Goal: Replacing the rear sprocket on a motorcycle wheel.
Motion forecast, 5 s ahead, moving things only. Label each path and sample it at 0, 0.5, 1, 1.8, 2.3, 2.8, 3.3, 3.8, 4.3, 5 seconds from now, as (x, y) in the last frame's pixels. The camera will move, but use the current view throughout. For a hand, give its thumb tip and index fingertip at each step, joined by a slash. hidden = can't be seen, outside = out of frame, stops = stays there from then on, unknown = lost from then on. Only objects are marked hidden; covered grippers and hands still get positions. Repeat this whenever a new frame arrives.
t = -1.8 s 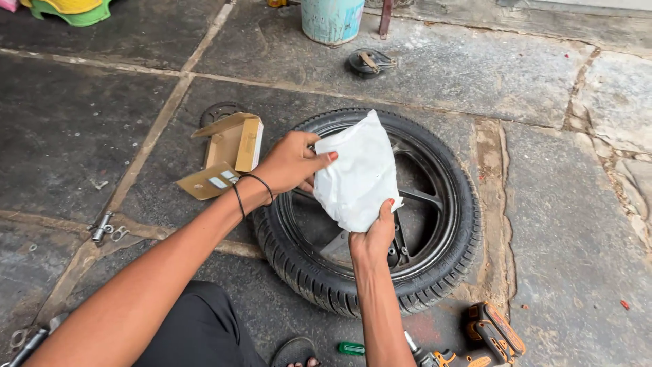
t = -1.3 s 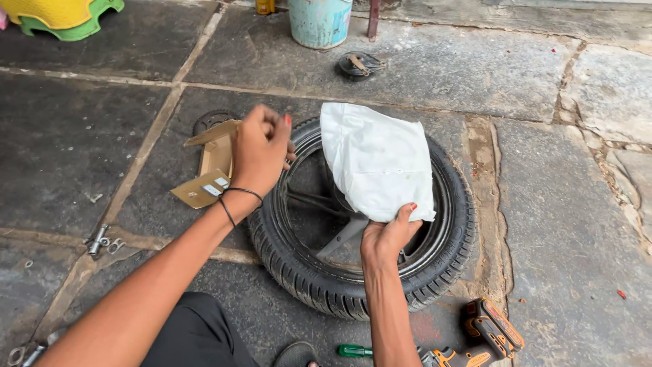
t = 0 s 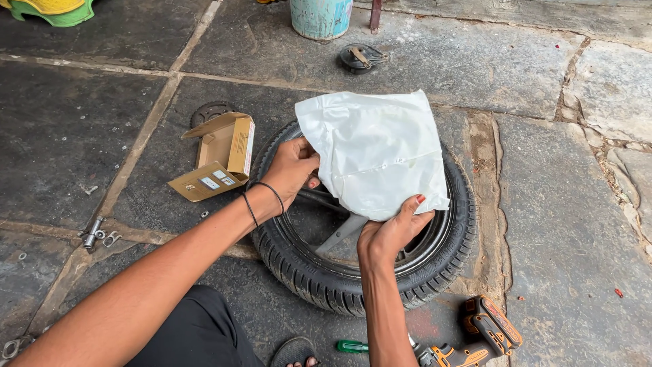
white plastic bag: (375, 153) (348, 150) (356, 155) (353, 195) (343, 221) (338, 225) (346, 250) (365, 259) (301, 190) (323, 195)
shiny gold sprocket: hidden hidden hidden hidden hidden hidden (337, 286) (361, 300) (300, 214) (345, 199)
left hand: (327, 155)/(331, 153) (300, 143)/(304, 136) (305, 122)/(298, 126) (333, 164)/(342, 181) (351, 206)/(354, 222) (327, 225)/(338, 224) (362, 205)/(357, 233) (378, 198)/(366, 212) (307, 134)/(285, 165) (322, 150)/(298, 172)
right hand: (416, 198)/(427, 189) (395, 192)/(410, 164) (398, 181)/(388, 178) (408, 183)/(380, 180) (385, 198)/(353, 192) (392, 190)/(367, 195) (362, 195)/(350, 195) (343, 203)/(343, 188) (370, 196)/(373, 196) (284, 254)/(303, 235)

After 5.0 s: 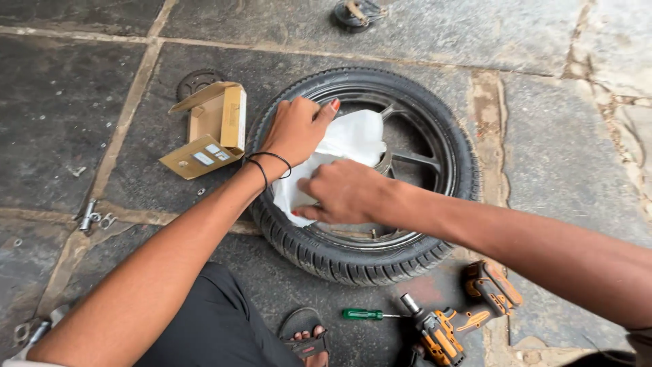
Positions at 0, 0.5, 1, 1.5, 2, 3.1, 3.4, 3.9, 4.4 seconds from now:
white plastic bag: (336, 153) (398, 142) (339, 129) (242, 76) (233, 212) stops
shiny gold sprocket: (363, 157) (399, 145) (377, 147) (411, 104) (400, 130) (431, 173) (423, 194) (421, 198) (410, 230)
open cardboard box: (208, 129) (208, 129) (208, 129) (208, 129) (208, 129) (208, 129) (208, 129) (208, 129) (193, 145)
left hand: (338, 103)/(310, 128) (330, 115)/(326, 125) (294, 66)/(300, 95) (157, 56)/(175, 69) (362, 99)/(373, 108) (275, 53)/(258, 43) (330, 126)/(313, 103) (319, 134)/(306, 114) (203, 160)/(205, 159)
right hand: (299, 215)/(317, 195) (424, 86)/(398, 113) (405, 113)/(375, 115) (470, 97)/(437, 107) (451, 102)/(430, 110) (436, 153)/(440, 157) (431, 159)/(438, 176) (441, 161)/(451, 184) (418, 217)/(416, 214)

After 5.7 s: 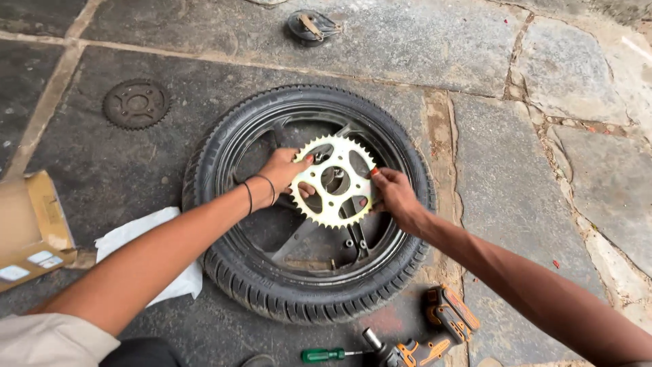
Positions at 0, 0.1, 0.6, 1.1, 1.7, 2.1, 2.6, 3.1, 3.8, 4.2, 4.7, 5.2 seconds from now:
shiny gold sprocket: (334, 180) (335, 182) (335, 169) (335, 167) (336, 165) (328, 173) (328, 175) (330, 180) (326, 174) stops
left hand: (313, 157)/(314, 165) (313, 163)/(313, 169) (306, 150)/(307, 166) (306, 149)/(308, 165) (307, 144)/(307, 162) (299, 162)/(299, 162) (296, 172)/(293, 168) (298, 172)/(294, 167) (305, 170)/(285, 148) (324, 205)/(342, 148) (321, 203)/(341, 143) (296, 192)/(287, 183)
right hand: (377, 173)/(366, 175) (375, 172)/(363, 179) (371, 156)/(362, 167) (372, 152)/(362, 165) (373, 151)/(363, 161) (360, 161)/(357, 166) (358, 162)/(356, 164) (363, 174)/(361, 177) (372, 168)/(373, 169) (383, 168)/(385, 170) (376, 191)/(365, 178) (385, 210)/(374, 208)

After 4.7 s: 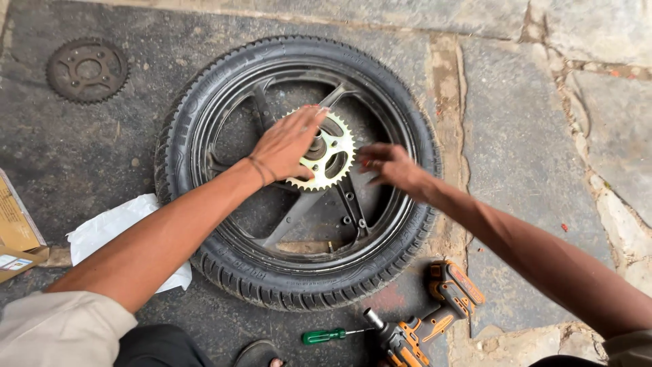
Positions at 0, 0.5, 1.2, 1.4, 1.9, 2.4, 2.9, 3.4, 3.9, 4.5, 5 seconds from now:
small steel nut: (362, 223) (362, 223) (362, 223) (362, 223) (364, 207) (367, 209) (370, 187) (350, 180) (345, 179) (325, 170) (319, 166)
left hand: (308, 183)/(327, 113) (278, 172)/(266, 162) (269, 164)/(263, 169) (273, 165)/(266, 168) (263, 161)/(269, 159) (271, 168)/(266, 163) (269, 165)/(263, 165) (270, 172)/(266, 174) (272, 176)/(263, 180) (252, 202)/(249, 195) (252, 201)/(248, 195)
right hand: (370, 166)/(358, 150) (380, 187)/(368, 185) (379, 202)/(375, 204) (368, 231)/(356, 218) (364, 211)/(365, 201) (366, 212)/(367, 201) (368, 192)/(369, 182) (348, 183)/(348, 173) (344, 184)/(340, 171) (325, 171)/(319, 162) (317, 169)/(327, 161)

